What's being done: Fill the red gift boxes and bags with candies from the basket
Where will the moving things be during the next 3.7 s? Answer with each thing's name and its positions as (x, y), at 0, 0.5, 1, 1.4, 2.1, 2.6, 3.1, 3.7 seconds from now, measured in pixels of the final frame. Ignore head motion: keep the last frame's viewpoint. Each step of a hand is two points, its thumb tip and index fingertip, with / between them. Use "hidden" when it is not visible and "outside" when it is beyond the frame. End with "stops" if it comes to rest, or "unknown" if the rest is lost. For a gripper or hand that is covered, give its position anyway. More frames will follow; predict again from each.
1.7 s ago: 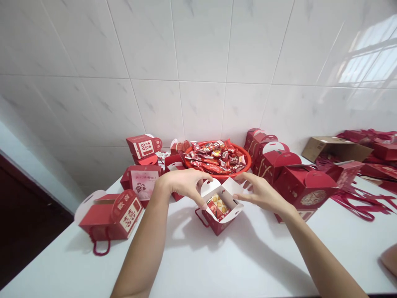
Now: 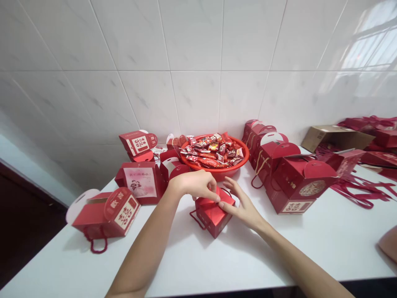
small red gift box with cord handles: (215, 213) (219, 214) (222, 214) (232, 204) (236, 208) (293, 235) (352, 233) hidden
left hand: (219, 201)/(212, 199) (220, 208)/(218, 197) (213, 211)/(224, 196) (219, 201)/(231, 192) (250, 182)/(255, 165) (254, 193)/(260, 179) (253, 204)/(258, 193) (249, 204)/(255, 194)
right hand: (219, 202)/(223, 178) (234, 189)/(235, 183) (227, 202)/(226, 198) (235, 192)/(231, 190) (241, 187)/(240, 178) (315, 210)/(315, 203) (369, 200)/(362, 198) (314, 152)/(312, 154)

